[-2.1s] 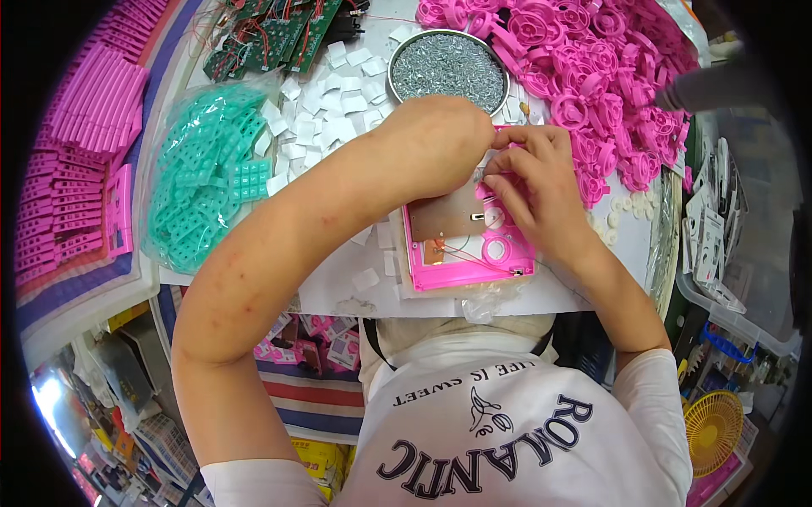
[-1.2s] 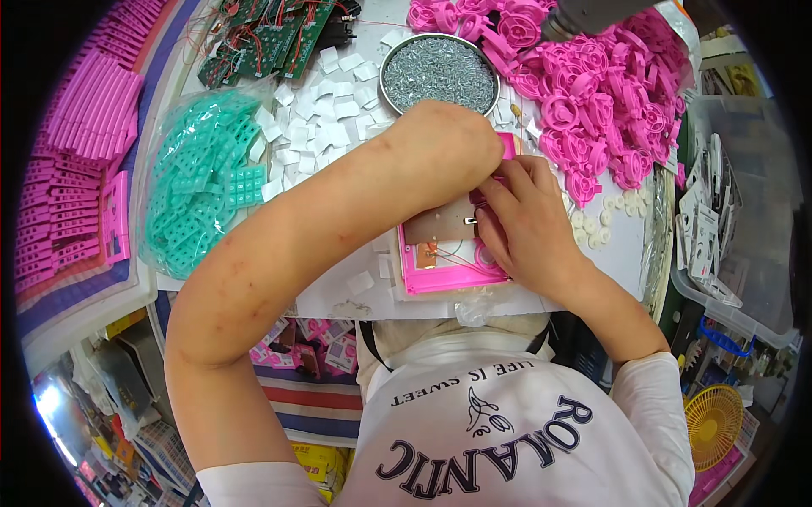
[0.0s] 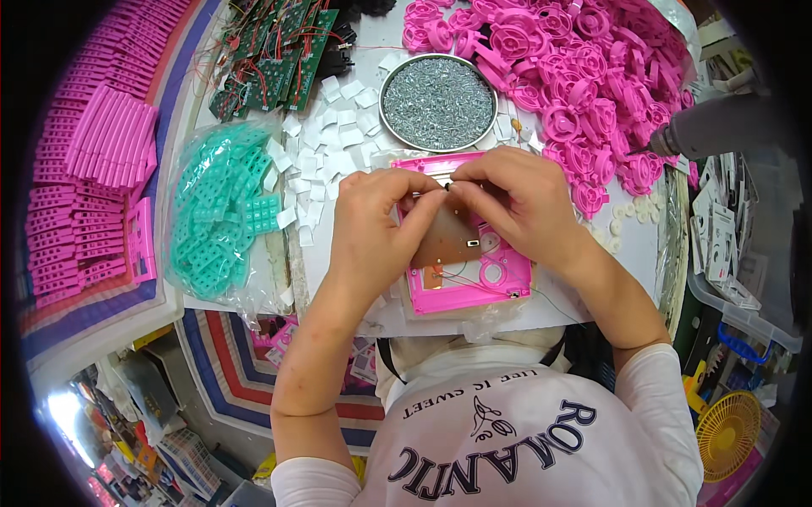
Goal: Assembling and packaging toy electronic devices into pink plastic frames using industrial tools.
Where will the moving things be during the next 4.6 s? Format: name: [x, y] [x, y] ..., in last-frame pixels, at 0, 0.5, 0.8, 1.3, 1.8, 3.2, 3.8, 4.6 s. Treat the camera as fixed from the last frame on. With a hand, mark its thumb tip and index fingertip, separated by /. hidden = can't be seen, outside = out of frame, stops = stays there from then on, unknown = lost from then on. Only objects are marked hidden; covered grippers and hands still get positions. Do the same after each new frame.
thin coloured wires with small black switch: [448, 186] [451, 193] [456, 207] [452, 206] [432, 222] [438, 209] [443, 202] [437, 196]
left hand: [437, 200]/[431, 191] [445, 207]/[438, 200] [444, 211]/[441, 203] [442, 211]/[446, 206] [425, 219]/[429, 214] [425, 212]/[426, 210] [419, 203]/[420, 196] [420, 208]/[416, 200]
right hand: [459, 190]/[460, 178] [467, 206]/[462, 188] [482, 236]/[459, 173] [514, 266]/[491, 196] [598, 225]/[585, 181] unknown

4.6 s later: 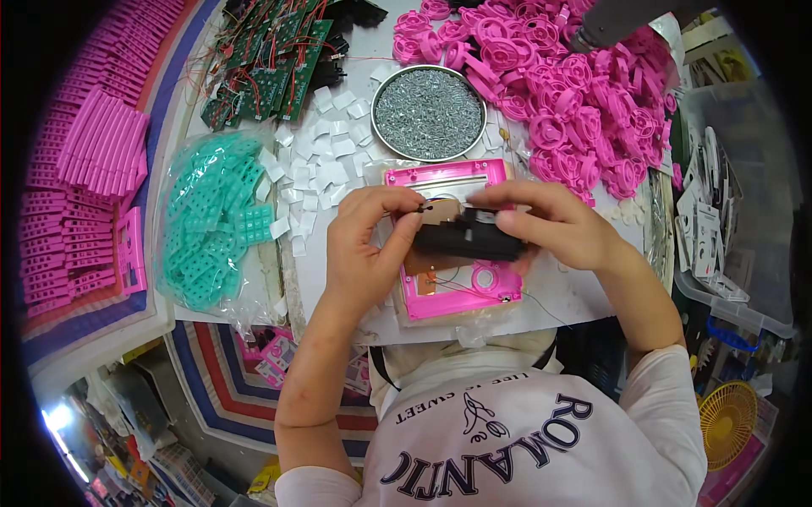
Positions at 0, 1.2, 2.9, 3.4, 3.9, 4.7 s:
black plastic motor module: [469, 237] [477, 229] [453, 231] stops
grey electric screwdriver: [622, 18] [622, 18] [622, 18] [622, 18] [640, 53] [658, 251]
thin coloured wires with small black switch: [426, 205] hidden hidden hidden [402, 208] [402, 208]
left hand: [412, 217]/[408, 209] [438, 236]/[431, 221] [433, 224]/[423, 219] [435, 211]/[423, 204] [424, 98]/[412, 98] [459, 258]/[462, 245]
right hand: [506, 230]/[484, 195] [484, 241]/[468, 202] [490, 254]/[458, 219] [491, 241]/[453, 198] [692, 49]/outside [637, 349]/[629, 250]

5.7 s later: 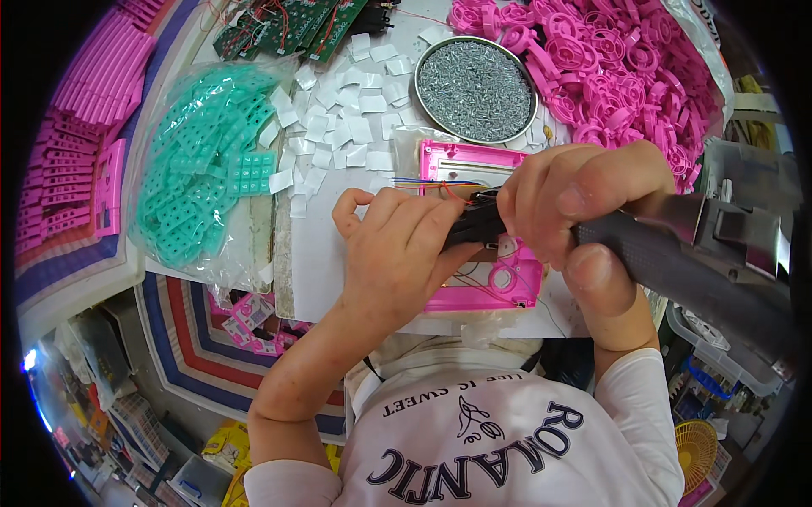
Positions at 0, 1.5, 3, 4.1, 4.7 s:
pink plastic frame with brown circuit board: [485, 251] [485, 251] [485, 251] [485, 251] [498, 234]
black plastic motor module: [475, 223] [483, 168] [499, 170] [513, 173] [479, 179]
grey electric screwdriver: [672, 253] [745, 86] [724, 122] [675, 126] [676, 107]
left hand: [465, 250]/[459, 208] [464, 232]/[459, 166] [507, 113]/[499, 108] [512, 191]/[505, 159] [468, 215]/[480, 169]
right hand: [583, 274]/[577, 175] [515, 167]/[523, 124] [670, 94]/[652, 7] [554, 118]/[566, 95] [637, 110]/[634, 58]

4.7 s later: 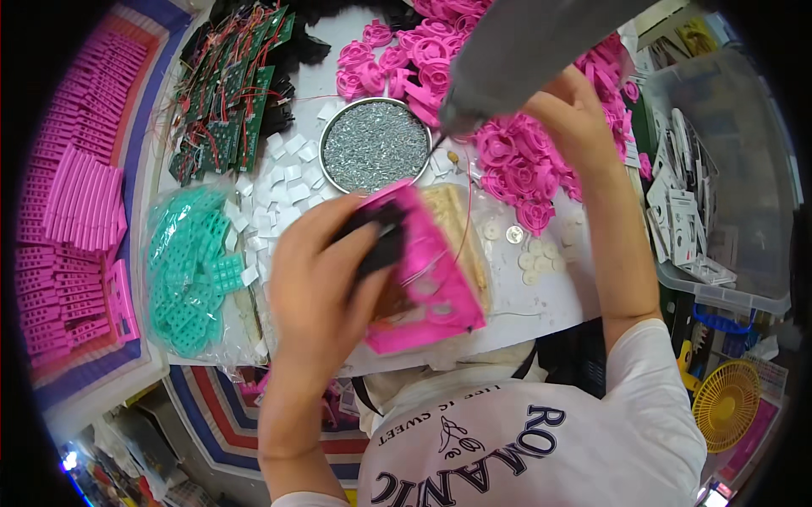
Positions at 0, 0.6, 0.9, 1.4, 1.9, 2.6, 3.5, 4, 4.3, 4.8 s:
round pink plastic knob: hidden [492, 265] [437, 268] [448, 272] [441, 274] [461, 273] hidden hidden hidden hidden
pink plastic frame with keypad holes: [122, 302] [122, 302] [122, 302] [122, 302] [126, 311] [425, 295] [452, 252] [394, 238] [396, 246] [405, 261]
white printed faceplate: hidden hidden hidden hidden hidden hidden [436, 285] [371, 300] [372, 292] [357, 306]
left hand: [381, 267]/[367, 232] [370, 385]/[360, 344] [446, 339]/[437, 287] [107, 212]/[84, 211] [137, 315]/[119, 305] [372, 315]/[313, 250] [362, 286]/[372, 234] [323, 307]/[261, 253] [379, 318]/[292, 247] [396, 333]/[275, 265]
right hand: [507, 105]/[487, 54] [506, 251]/[509, 242] [445, 260]/[456, 251] [459, 254]/[459, 245] [456, 261]/[452, 250] [560, 276]/[540, 237] [501, 325]/[485, 311] [443, 291]/[433, 227] [443, 292]/[422, 238] [444, 287]/[417, 245]

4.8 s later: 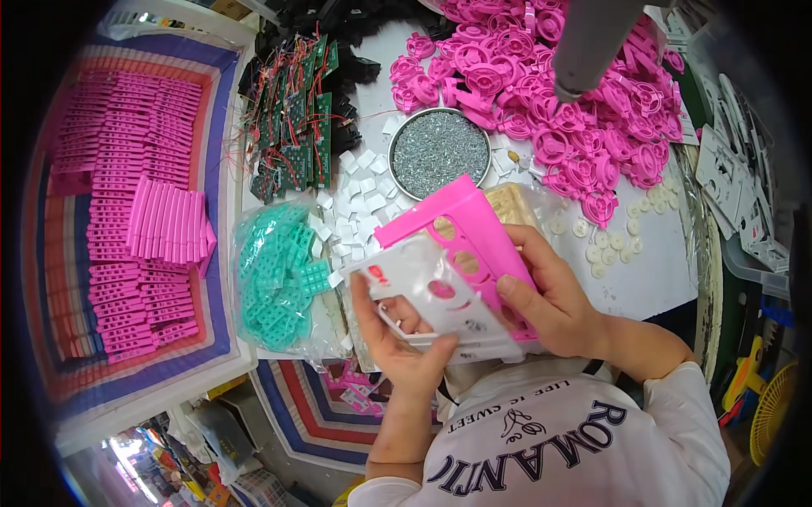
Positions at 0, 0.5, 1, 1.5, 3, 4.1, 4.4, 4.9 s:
pink plastic frame with keypad holes: [463, 260] [456, 263] [452, 263] [444, 267] [450, 290] [494, 282] [487, 278] [475, 271]
white printed faceplate: [429, 302] [441, 297] [435, 296] [430, 303] [444, 307] [491, 310] [493, 317] [479, 304]
left hand: [463, 326]/[355, 269] [465, 323]/[370, 268] [459, 319]/[366, 273] [376, 286]/[321, 257] [368, 267]/[378, 251] [436, 322]/[440, 320] [396, 291]/[396, 273] [449, 350]/[464, 332]
right hand: [502, 281]/[479, 244] [493, 300]/[473, 245] [496, 336]/[459, 243] [487, 327]/[454, 249] [509, 338]/[486, 257] [539, 288]/[528, 226] [539, 278]/[521, 233] [549, 317]/[527, 292]

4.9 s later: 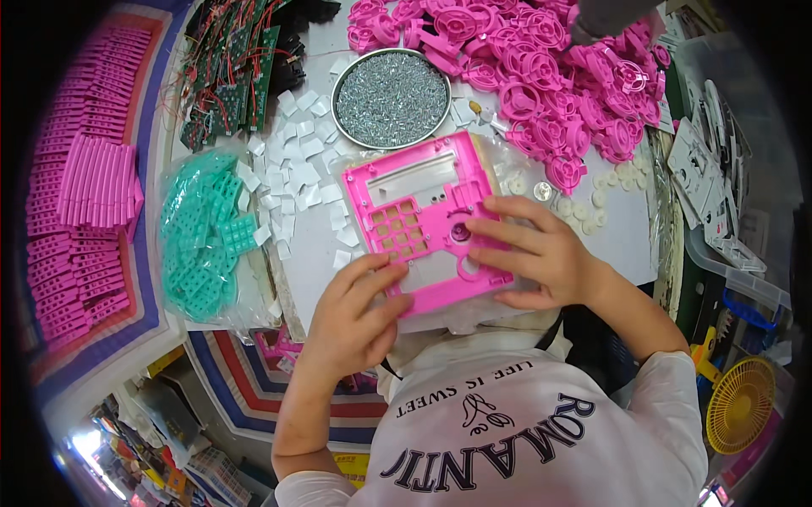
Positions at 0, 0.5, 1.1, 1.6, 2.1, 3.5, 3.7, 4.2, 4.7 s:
grey electric screwdriver: [609, 15] [609, 15] [609, 15] [609, 15] [609, 15] [619, 43] [666, 172] [659, 265] [632, 209]
small white plastic disc: hidden hidden [555, 200] [520, 239] [478, 292] [460, 231] stops
left hand: [390, 318]/[408, 298] [429, 282]/[436, 237] [433, 268]/[442, 219] [487, 299]/[486, 270] [476, 314]/[474, 300] [448, 188]/[429, 180] [462, 262]/[461, 251] [463, 277]/[462, 262] [458, 259]/[452, 232]
right hand: [504, 285]/[482, 255] [502, 269]/[481, 241] [560, 211]/[556, 190] [520, 248]/[521, 227] [487, 293]/[488, 271] [616, 20]/outside [616, 237]/[565, 125] [566, 356]/[557, 245] [467, 260]/[497, 217]

